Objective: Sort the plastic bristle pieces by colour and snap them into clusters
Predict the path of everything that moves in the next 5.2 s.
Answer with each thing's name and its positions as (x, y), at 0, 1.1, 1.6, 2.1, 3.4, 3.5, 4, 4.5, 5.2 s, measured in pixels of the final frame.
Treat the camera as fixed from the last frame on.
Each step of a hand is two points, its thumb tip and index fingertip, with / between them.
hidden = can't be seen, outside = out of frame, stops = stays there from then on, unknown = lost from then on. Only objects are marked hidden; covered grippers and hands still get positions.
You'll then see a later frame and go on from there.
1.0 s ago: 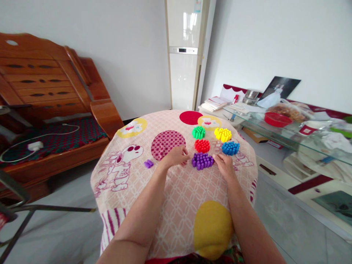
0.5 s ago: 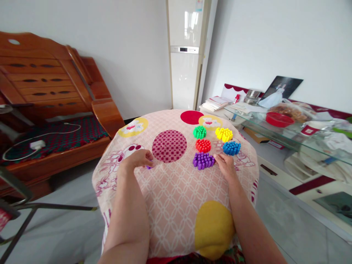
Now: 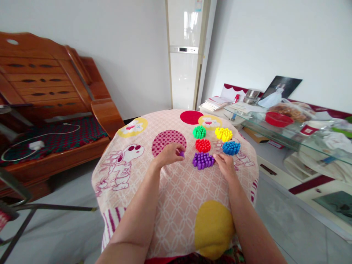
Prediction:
bunch of purple pieces: (203, 161) (207, 161) (185, 162) (180, 169) stops
bunch of red pieces: (203, 145) (203, 145) (187, 135) (175, 133) (175, 133) (175, 133) (175, 133) (175, 133) hidden
bunch of blue pieces: (232, 148) (230, 147) (187, 153) (177, 156) (177, 156) (177, 156) (177, 156) (177, 156) hidden
bunch of green pieces: (200, 132) (200, 132) (200, 132) (199, 133) (181, 161) (181, 161) (181, 161) (181, 161) hidden
bunch of yellow pieces: (223, 134) (223, 134) (223, 134) (223, 134) (221, 136) (209, 139) (182, 150) (182, 150) (190, 140)
yellow bristle piece: hidden hidden hidden hidden hidden (204, 128) (181, 116) stops
left hand: (181, 158)/(184, 153) (207, 171)/(208, 153) (173, 137)/(173, 134) (158, 138)/(158, 138) (167, 138)/(168, 137) (167, 138)/(169, 137) (166, 136)/(169, 136) (166, 137)/(168, 136) (160, 134)/(164, 134)
right hand: (215, 155)/(216, 162) (239, 143)/(243, 140) (179, 148)/(178, 141) (198, 121)/(198, 120) (220, 128)/(221, 130) (207, 132)/(207, 131) (199, 139)/(196, 135) (192, 146)/(189, 144) (172, 144)/(171, 141)

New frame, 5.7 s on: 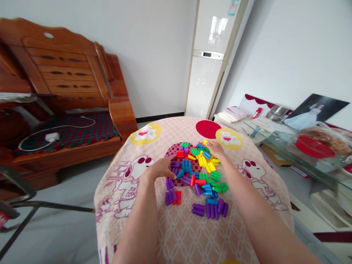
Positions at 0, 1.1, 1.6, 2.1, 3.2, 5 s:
bunch of yellow pieces: (206, 161) (189, 171) (195, 172) (195, 172) hidden hidden
yellow bristle piece: hidden hidden hidden hidden (214, 159) (245, 153)
left hand: (173, 175)/(178, 157) (174, 153)/(177, 147) (170, 154)/(172, 149) (170, 153)/(173, 149) (165, 155)/(167, 152) (165, 147)/(162, 147)
right hand: (205, 143)/(204, 144) (193, 163)/(189, 160) unknown

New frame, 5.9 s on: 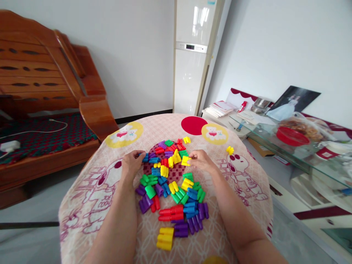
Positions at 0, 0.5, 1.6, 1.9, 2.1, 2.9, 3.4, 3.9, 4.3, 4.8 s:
yellow bristle piece: (186, 161) (235, 142) (232, 148) (232, 148) (232, 148) (232, 148) hidden hidden hidden hidden
yellow bristle piece: (187, 184) (187, 184) (187, 184) (187, 184) (184, 182) (211, 154) (218, 149) (222, 150) (227, 151) (227, 151)
yellow bristle piece: (177, 157) (177, 157) (177, 157) (177, 157) (177, 157) (177, 157) (177, 157) (177, 157) (177, 157) (178, 164)
right hand: (189, 163)/(189, 162) (237, 145)/(235, 143) (238, 147)/(236, 143) (199, 163)/(198, 164) (185, 189)/(185, 182) (215, 148)/(215, 153) (221, 151)/(219, 152) unknown

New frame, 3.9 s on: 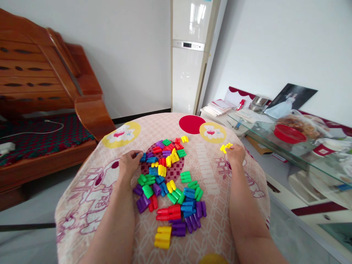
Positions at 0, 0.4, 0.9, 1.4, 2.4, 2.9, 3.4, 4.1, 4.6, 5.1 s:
yellow bristle piece: (174, 156) (174, 156) (176, 164) (216, 140) (225, 149) (225, 149) hidden hidden hidden hidden
yellow bristle piece: (185, 139) (185, 139) (185, 139) (185, 139) (185, 139) (184, 139) (196, 146) (233, 152) (233, 154) hidden

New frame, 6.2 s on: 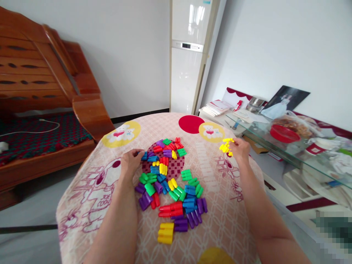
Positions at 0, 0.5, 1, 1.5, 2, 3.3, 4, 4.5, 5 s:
yellow bristle piece: (228, 140) (222, 139) (222, 145) (222, 145) hidden hidden hidden hidden hidden
yellow bristle piece: (163, 169) (163, 169) (163, 169) (163, 169) (170, 164) hidden hidden hidden hidden
yellow bristle piece: (174, 154) (174, 154) (174, 154) (174, 154) (174, 154) (174, 154) (193, 152) (222, 147) hidden
right hand: (229, 142)/(228, 140) (226, 139)/(222, 138) (226, 141)/(222, 143) (179, 165)/(176, 162) (174, 164)/(169, 163) (187, 154)/(185, 155) (195, 151)/(192, 150) (224, 146)/(221, 146) (198, 158)/(195, 159)

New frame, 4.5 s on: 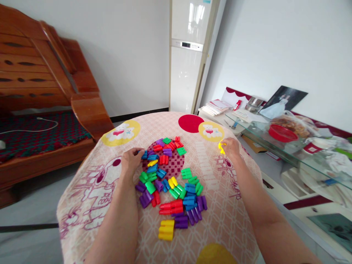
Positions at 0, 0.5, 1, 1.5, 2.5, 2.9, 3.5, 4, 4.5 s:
yellow bristle piece: (173, 183) (173, 183) (179, 164) (217, 143) hidden hidden hidden hidden hidden
yellow bristle piece: (152, 163) (152, 163) (152, 163) (152, 163) (175, 154) (185, 151) (216, 143) hidden hidden
yellow bristle piece: (166, 230) (166, 230) (166, 230) (166, 230) (166, 230) (166, 230) (166, 230) (166, 230) (161, 235)
right hand: (224, 145)/(220, 145) (197, 156)/(194, 158) (183, 163)/(181, 165) (219, 140)/(218, 140) (150, 163)/(153, 163) (188, 148)/(188, 151) (217, 141)/(217, 144) (198, 157)/(196, 157) (168, 234)/(166, 232)

